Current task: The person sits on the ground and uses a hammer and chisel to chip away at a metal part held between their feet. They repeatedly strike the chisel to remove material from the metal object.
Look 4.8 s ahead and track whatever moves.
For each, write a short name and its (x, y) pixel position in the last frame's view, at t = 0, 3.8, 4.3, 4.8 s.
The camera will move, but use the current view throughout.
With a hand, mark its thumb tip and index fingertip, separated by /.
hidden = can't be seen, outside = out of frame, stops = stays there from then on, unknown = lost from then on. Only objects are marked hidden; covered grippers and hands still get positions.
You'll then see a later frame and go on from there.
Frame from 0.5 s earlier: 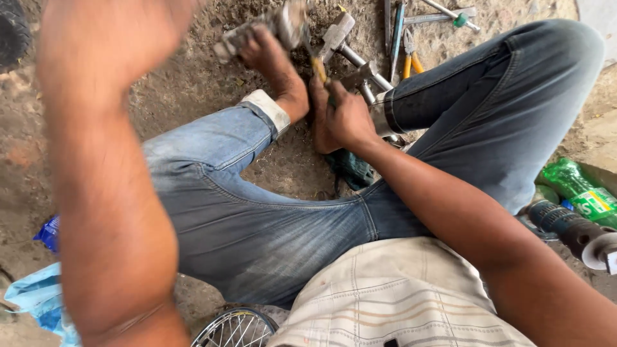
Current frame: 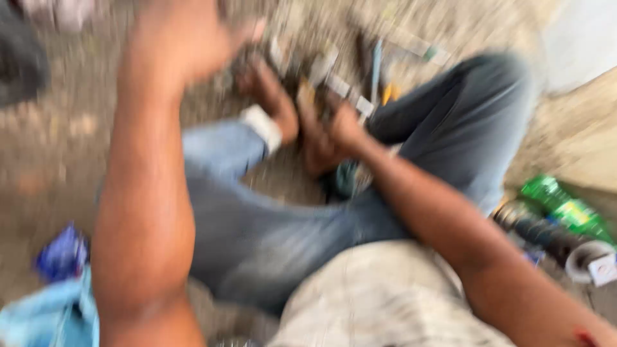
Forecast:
right hand: (320, 118)/(318, 104) outside unknown

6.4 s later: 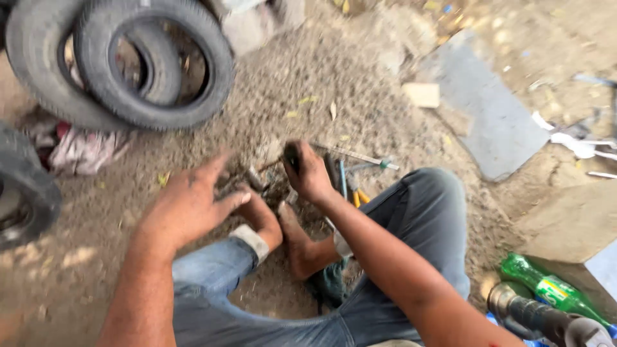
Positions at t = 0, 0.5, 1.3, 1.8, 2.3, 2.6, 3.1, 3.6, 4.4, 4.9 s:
screwdriver with yellow shaft and green handle: (276, 161) (290, 189) (290, 208) (288, 218) (283, 204) (283, 207) (297, 208) (294, 210) (284, 205) (299, 209)
left hand: (246, 197)/(226, 148) (259, 206)/(245, 162) (223, 188)/(210, 185) (237, 192)/(218, 187) (244, 195)/(230, 172) (270, 211)/(270, 156) (271, 213)/(265, 181) (271, 217)/(270, 183) (271, 212)/(277, 173) (285, 217)/(280, 184)
right hand: (289, 163)/(293, 151) (303, 205)/(307, 201) (311, 230)/(300, 212) (306, 231)/(297, 217) (299, 223)/(297, 214) (304, 231)/(300, 217) (303, 229)/(305, 213) (302, 237)/(305, 217) (292, 228)/(291, 220) (298, 226)/(301, 217)

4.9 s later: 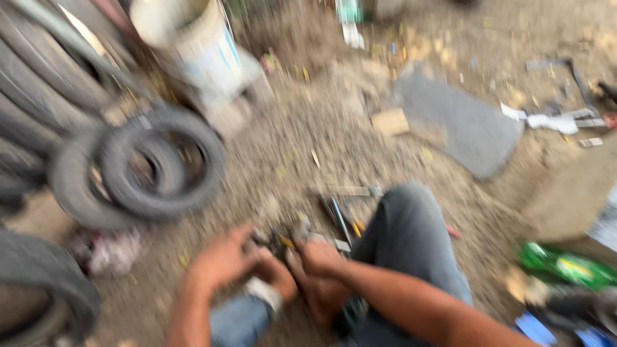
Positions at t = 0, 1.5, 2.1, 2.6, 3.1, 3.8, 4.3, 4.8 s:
screwdriver with yellow shaft and green handle: (287, 242) (278, 236) (282, 216) (284, 231) (286, 234) (273, 233) (276, 232) (275, 206)
left hand: (261, 252)/(254, 225) (262, 252)/(251, 229) (253, 256)/(245, 222) (247, 248)/(239, 211) unknown
right hand: (289, 258)/(292, 249) (290, 251)/(291, 238) (296, 240)/(296, 225) (303, 248)/(297, 231) (306, 249)/(295, 237) (297, 245)/(285, 239) (294, 243)/(285, 236) (291, 215)/(287, 210)

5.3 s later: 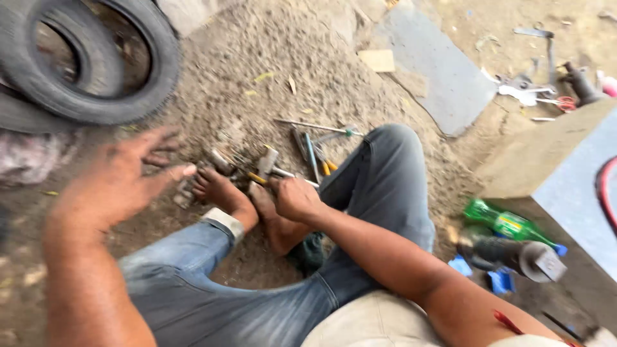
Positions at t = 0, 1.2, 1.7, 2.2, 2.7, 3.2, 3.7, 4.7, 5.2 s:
screwdriver with yellow shaft and green handle: (258, 179) (252, 180) (250, 192) (252, 189) (271, 180) (280, 150) stops
blue steel chisel: (311, 156) (311, 156) (311, 156) (311, 156) (311, 156) (310, 146) (308, 147) (251, 158) (239, 178)
left hand: (192, 183)/(177, 140) (199, 176)/(168, 143) (186, 175)/(170, 172) (191, 197)/(171, 177) (217, 225)/(209, 173) (192, 208)/(187, 170) (191, 209)/(193, 166) (155, 198)/(155, 159) unknown
right hand: (279, 201)/(274, 193) (275, 202)/(282, 182) (262, 201)/(271, 193) (264, 199)/(271, 187) (269, 189)/(278, 183) (307, 168)/(317, 164) (312, 169)/(314, 169) (260, 181)/(249, 160) (273, 182)/(261, 169)

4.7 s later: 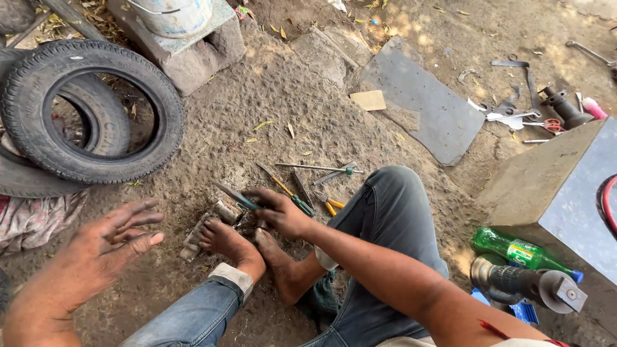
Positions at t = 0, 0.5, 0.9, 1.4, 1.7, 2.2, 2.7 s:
blue steel chisel: (243, 200) (238, 213) (218, 208) (226, 212) (230, 204) (240, 185) (250, 164)
right hand: (258, 213)/(246, 193) (272, 212)/(259, 200) (264, 213)/(256, 203) (254, 215)/(245, 208) (261, 207)/(265, 205) (245, 222)/(242, 199) (257, 188)/(257, 172)

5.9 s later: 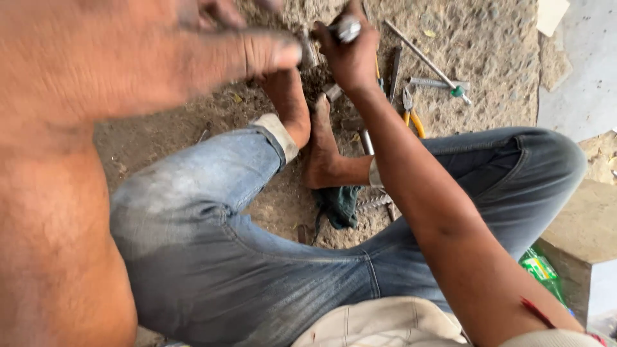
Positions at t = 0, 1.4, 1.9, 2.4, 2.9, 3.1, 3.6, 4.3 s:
blue steel chisel: (335, 32) (381, 96) (383, 92) (381, 91) (383, 82) (391, 85) (386, 93) (385, 95)
right hand: (324, 17)/(335, 12) (384, 84)/(381, 93) (394, 80)/(390, 90) (375, 82)/(379, 85) (370, 80)/(373, 87) (384, 79)/(382, 86) (375, 83)/(376, 101) (378, 85)/(375, 95)

